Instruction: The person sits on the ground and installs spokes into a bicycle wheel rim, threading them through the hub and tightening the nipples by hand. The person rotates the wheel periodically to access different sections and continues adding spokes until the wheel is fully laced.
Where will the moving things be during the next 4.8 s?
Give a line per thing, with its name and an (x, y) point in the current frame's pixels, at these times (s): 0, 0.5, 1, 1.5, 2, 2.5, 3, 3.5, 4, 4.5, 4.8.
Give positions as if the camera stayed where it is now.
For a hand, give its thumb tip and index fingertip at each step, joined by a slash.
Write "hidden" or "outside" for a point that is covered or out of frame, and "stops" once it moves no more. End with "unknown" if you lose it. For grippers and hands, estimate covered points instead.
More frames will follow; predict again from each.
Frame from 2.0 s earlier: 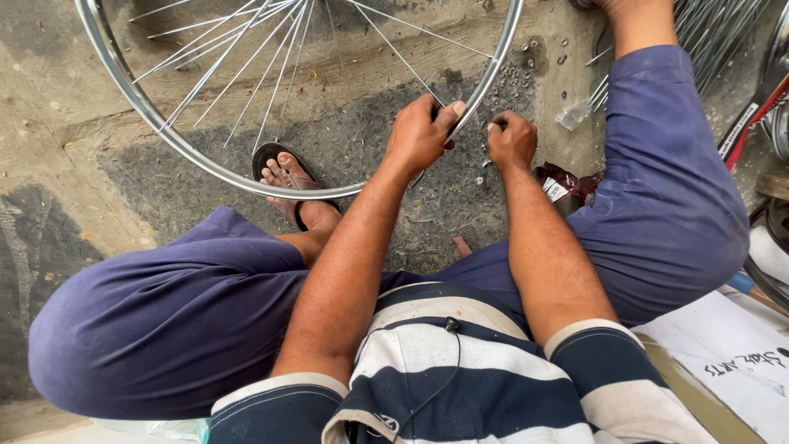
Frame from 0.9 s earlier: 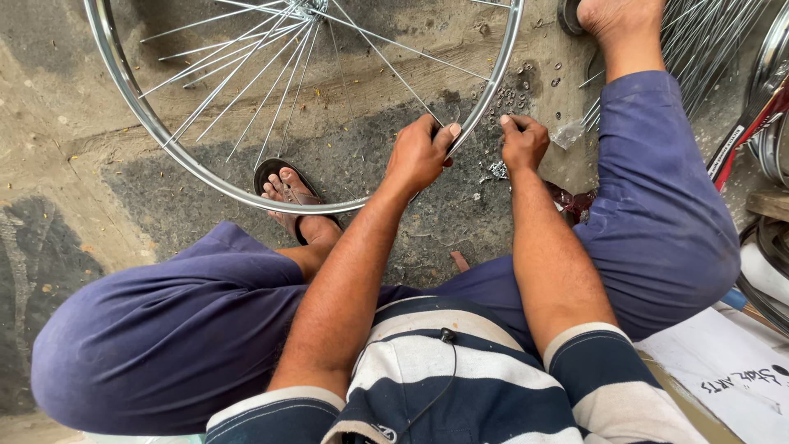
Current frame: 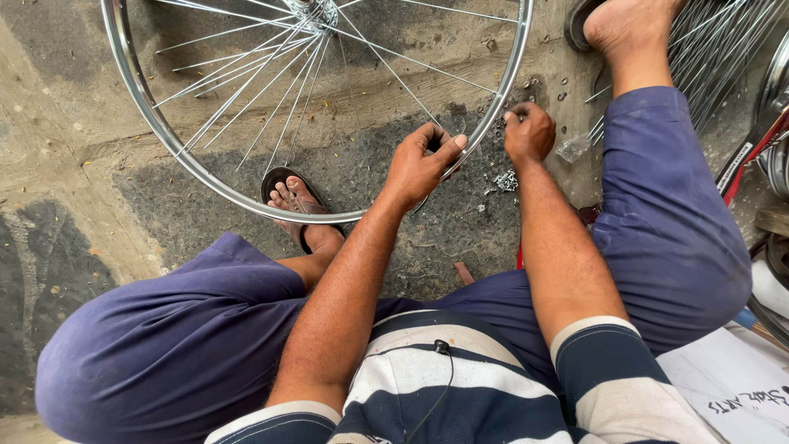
silver spoked bicycle wheel: (316, 17) (317, 22) (326, 28) (321, 30) (324, 30) (327, 33) (322, 33) (322, 28) (326, 33) (333, 26) (330, 25)
left hand: (463, 140)/(450, 150) (469, 157)/(465, 159) (476, 159)/(477, 154) (473, 156)/(473, 153) (476, 157)/(473, 150) (473, 155)/(474, 152) (456, 158)/(454, 141) (470, 149)/(460, 147) (386, 127)/(345, 103) (334, 99)/(334, 93) (368, 93)/(321, 81)
right hand: (511, 118)/(512, 115) (503, 108)/(503, 109) (482, 162)/(484, 159) (491, 159)/(494, 160) (486, 172)/(484, 162) (489, 168)/(494, 148) (512, 169)/(515, 159) (491, 160)/(492, 151) (495, 159)/(499, 150) (494, 159)/(497, 147) (488, 156)/(492, 145)

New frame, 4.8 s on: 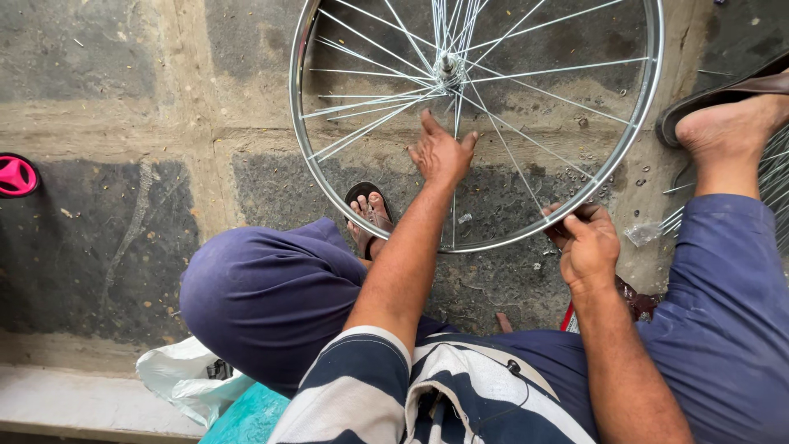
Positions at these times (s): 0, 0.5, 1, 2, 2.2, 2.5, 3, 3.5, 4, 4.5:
silver spoked bicycle wheel: (457, 74) (447, 72) (455, 87) (454, 87) (455, 87) (456, 79) (456, 83) (455, 76) (467, 81) (452, 100)
left hand: (469, 135)/(431, 116) (555, 143)/(521, 115) (414, 126)/(420, 123) (465, 143)/(458, 161) (466, 142)/(456, 161) (477, 128)/(469, 140) (373, 91)/(385, 91) (444, 193)/(435, 195) (512, 220)/(504, 224) (538, 208)/(536, 213)
right hand: (570, 214)/(576, 205) (563, 218)/(566, 209) (589, 208)/(595, 202) (583, 204)/(592, 200) (584, 204)/(592, 200) (587, 203)/(595, 199) (585, 204)/(594, 200) (580, 193)/(588, 188) (587, 196)/(594, 194) (560, 253)/(564, 244)

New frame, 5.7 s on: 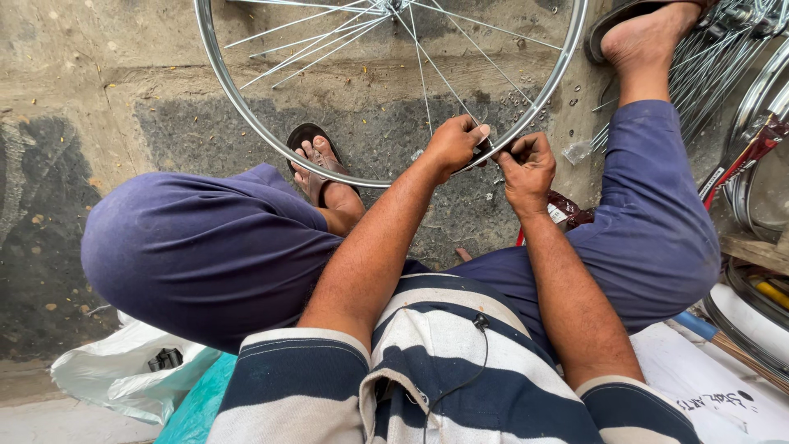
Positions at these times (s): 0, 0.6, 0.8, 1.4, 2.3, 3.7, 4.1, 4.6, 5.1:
silver spoked bicycle wheel: (392, 10) outside (390, 2) outside (382, 30) (387, 34) (387, 37) (383, 42) (360, 23)
left hand: (487, 124)/(483, 138) (487, 142)/(477, 148) (489, 147)/(485, 149) (495, 136)/(485, 148) (487, 140)/(483, 126) (503, 145)/(505, 147) (504, 147)/(508, 148) (498, 153)/(500, 137) (499, 131)/(494, 122)
right hand: (498, 149)/(515, 150) (491, 156)/(491, 151) (491, 160)/(492, 155) (490, 152)/(491, 143) (513, 149)/(517, 138) (517, 149)/(520, 136) (517, 153)/(523, 139) (512, 152)/(517, 143) (506, 144)/(509, 135)

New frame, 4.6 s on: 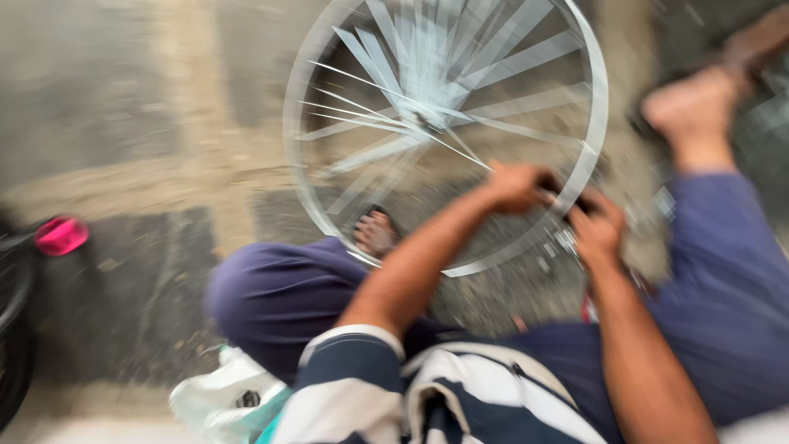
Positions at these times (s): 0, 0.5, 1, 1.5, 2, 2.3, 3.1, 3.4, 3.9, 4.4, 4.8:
silver spoked bicycle wheel: (436, 118) (419, 107) (423, 109) (420, 104) (423, 101) (431, 107) (438, 107) stops
left hand: (550, 204)/(553, 189) (550, 184)/(548, 176) (559, 184)/(556, 175) (557, 177)/(554, 176) (530, 142)/(538, 128) (320, 67)/(322, 62) (310, 109)/(302, 110) (315, 110)/(305, 108) (315, 114)/(306, 121) (313, 113)/(305, 119) (317, 111)/(304, 115)
right hand: (563, 202)/(568, 194) (557, 195)/(560, 187) (558, 199)/(562, 188) (547, 201)/(557, 174) (555, 185)/(561, 174) (591, 183)/(582, 191) (587, 190)/(599, 191) (581, 190)/(592, 193) (583, 190)/(595, 190) (583, 187)/(592, 189) (575, 193)/(588, 194)

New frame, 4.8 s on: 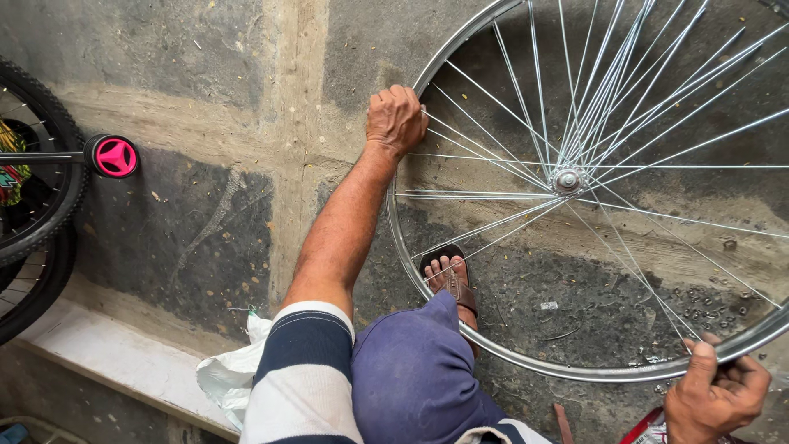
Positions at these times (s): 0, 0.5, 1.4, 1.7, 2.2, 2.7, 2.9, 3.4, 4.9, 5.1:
silver spoked bicycle wheel: (579, 180) (576, 188) (573, 195) (570, 192) (568, 193) (570, 189) (570, 191) (562, 192) (554, 144) (578, 159)
left hand: (420, 106)/(403, 107) (430, 79)/(428, 64) (424, 76)/(427, 65) (460, 35)/(470, 27) (460, 39)/(464, 27) (466, 30)/(463, 25) (469, 34)/(467, 21) (463, 22)/(468, 20) outside (688, 303)/(691, 297)
right hand: (703, 355)/(717, 360) (695, 354)/(706, 361) (686, 348)/(698, 359) (684, 344)/(695, 354) (681, 345)/(692, 354) (681, 345)/(691, 355) (675, 339)/(688, 350) (665, 339)/(679, 342) (698, 323)/(700, 307) (675, 323)/(706, 308)

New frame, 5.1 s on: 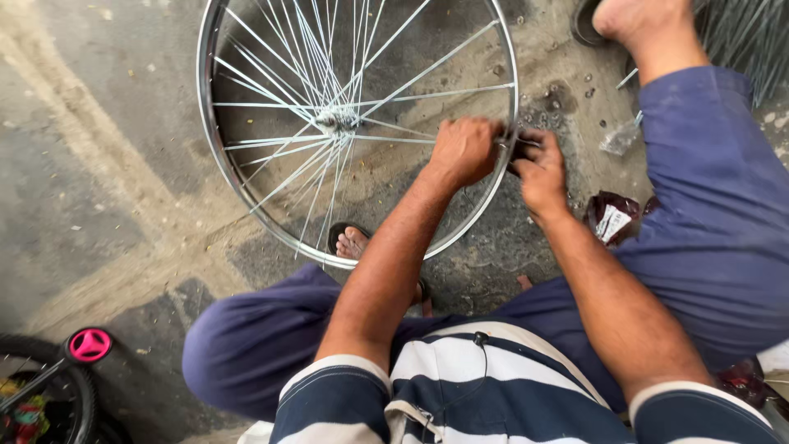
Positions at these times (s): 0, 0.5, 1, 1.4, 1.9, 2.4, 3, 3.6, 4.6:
silver spoked bicycle wheel: (345, 113) (364, 117) (362, 127) (365, 121) (351, 138) (349, 126) (372, 132) (378, 147) (363, 148)
left hand: (499, 141)/(500, 135) (496, 154)/(492, 149) (500, 156)/(492, 148) (472, 217)/(467, 208) (469, 198)/(463, 191) (465, 192)/(457, 185) (484, 194)/(482, 196) (494, 181)/(496, 188) (498, 183)/(498, 189)
right hand: (518, 161)/(526, 134) (504, 163)/(517, 143) (564, 131)/(570, 130) (558, 124)/(565, 124) (535, 174)/(537, 169) (523, 183)/(531, 179) (518, 199)/(519, 190) (505, 207)/(518, 199) (561, 162)/(568, 156)

